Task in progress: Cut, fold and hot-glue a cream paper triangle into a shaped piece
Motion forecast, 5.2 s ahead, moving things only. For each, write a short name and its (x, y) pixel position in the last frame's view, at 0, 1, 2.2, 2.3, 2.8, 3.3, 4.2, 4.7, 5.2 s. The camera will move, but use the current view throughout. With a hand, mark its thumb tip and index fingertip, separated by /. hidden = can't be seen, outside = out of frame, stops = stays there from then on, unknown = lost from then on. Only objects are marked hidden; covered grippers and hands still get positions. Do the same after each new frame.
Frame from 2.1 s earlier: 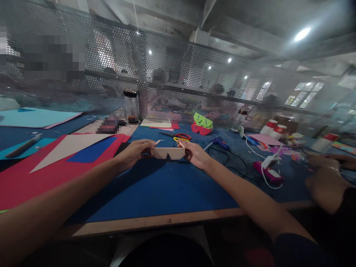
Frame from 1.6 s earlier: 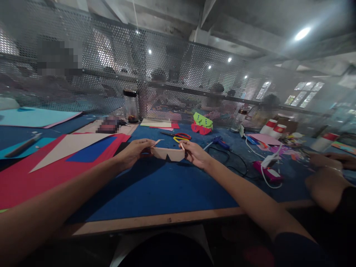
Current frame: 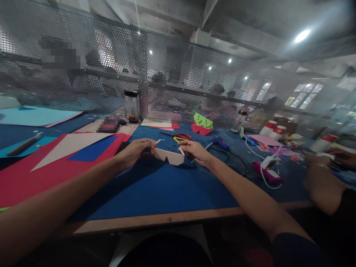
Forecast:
cream paper glasses cutout: (167, 156) (168, 156) (171, 150) (171, 149) (169, 145) (153, 135) (153, 138) (145, 140) (148, 143)
blue hot glue gun: (220, 142) (220, 142) (220, 142) (220, 142) (219, 142) (218, 142) (203, 132) (174, 144) (172, 150)
left hand: (159, 143)/(157, 146) (158, 143)/(156, 145) (160, 143)/(160, 143) (161, 145)/(159, 144) (159, 142)/(155, 143) (140, 134)/(139, 136) (143, 136)/(140, 138) (134, 136)/(133, 138) (137, 139)/(135, 141)
right hand: (178, 148)/(178, 145) (183, 138)/(181, 143) (180, 145)/(179, 147) (180, 144)/(179, 147) (205, 131)/(204, 130) (223, 145)/(223, 142) (196, 135)/(196, 136) (169, 152)/(172, 154) (168, 156)/(175, 159)

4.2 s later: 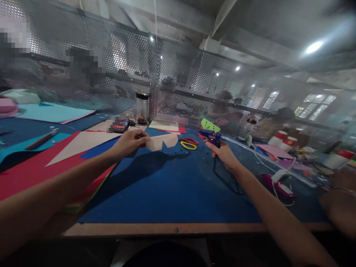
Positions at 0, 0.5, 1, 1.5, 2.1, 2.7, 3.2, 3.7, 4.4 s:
cream paper glasses cutout: (162, 141) (154, 142) (157, 146) (158, 148) (159, 148) (159, 148) (159, 148) (152, 140) (143, 129)
blue hot glue gun: (213, 138) (184, 149) (183, 155) (182, 155) (182, 155) (182, 155) (184, 153) (191, 146) (188, 155)
left hand: (153, 139)/(149, 139) (144, 138)/(142, 140) (147, 141)/(144, 143) (149, 143)/(146, 145) stops
right hand: (205, 141)/(204, 142) (179, 157)/(181, 158) (178, 161)/(183, 164) (178, 161)/(184, 164) (178, 161)/(186, 164) (178, 161)/(187, 164) (178, 160)/(185, 164) (182, 154)/(184, 157) (181, 164)/(188, 166)

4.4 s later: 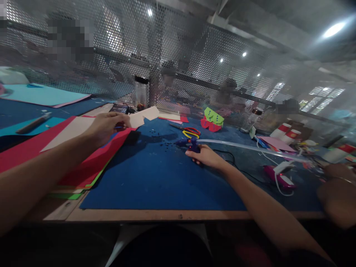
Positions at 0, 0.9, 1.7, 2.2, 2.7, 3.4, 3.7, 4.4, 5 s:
cream paper glasses cutout: (144, 116) (145, 119) (149, 122) (149, 122) (145, 122) (145, 124) (145, 124) (155, 131) (160, 137)
left hand: (131, 120)/(128, 122) (134, 121)/(131, 124) (137, 123)/(134, 125) (137, 124)/(135, 125) (134, 122)/(132, 125) (133, 123)/(132, 127) (134, 122)/(133, 125) (145, 127)/(141, 130) (150, 131)/(146, 135)
right hand: (184, 154)/(191, 156) (183, 153)/(189, 156) (183, 154)/(190, 159) (182, 153)/(188, 156) (180, 153)/(186, 157) (181, 155)/(188, 161) (181, 154)/(187, 159) (183, 146)/(188, 150) (180, 151)/(187, 152)

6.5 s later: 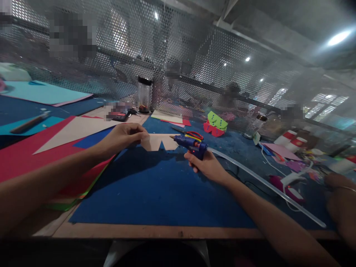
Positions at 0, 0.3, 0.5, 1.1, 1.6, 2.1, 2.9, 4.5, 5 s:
cream paper glasses cutout: (161, 141) (161, 141) (161, 142) (161, 142) (161, 141) (159, 136) (150, 124) hidden (161, 141)
blue hot glue gun: (192, 145) (191, 145) (190, 148) (189, 149) (189, 149) (193, 143) (186, 156) (194, 144) (193, 145)
left hand: (151, 135)/(147, 138) (152, 135)/(147, 138) (152, 135)/(147, 139) (152, 135)/(147, 139) (152, 135)/(147, 139) (148, 131)/(144, 134) (137, 125)/(135, 127) unknown
right hand: (183, 154)/(187, 160) (183, 154)/(188, 161) (183, 155)/(189, 162) (183, 157)/(194, 163) (183, 157)/(193, 162) (182, 154)/(188, 159) (179, 166)/(183, 169) (185, 156)/(191, 161) (186, 154)/(189, 159)

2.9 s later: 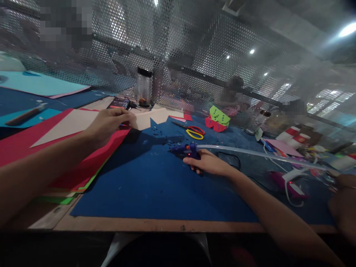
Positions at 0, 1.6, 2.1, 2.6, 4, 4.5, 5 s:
cream paper glasses cutout: (150, 118) hidden (162, 136) (162, 137) hidden (163, 137) (163, 137)
blue hot glue gun: (187, 151) (197, 139) (196, 140) stops
right hand: (181, 161)/(184, 164) (187, 151)/(192, 156) (187, 149)/(191, 154) stops

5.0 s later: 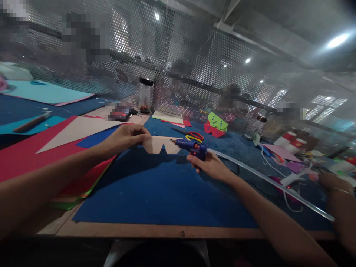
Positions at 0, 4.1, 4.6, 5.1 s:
cream paper glasses cutout: (163, 143) hidden (154, 131) (144, 125)
blue hot glue gun: (193, 147) (192, 149) (199, 142) (197, 146)

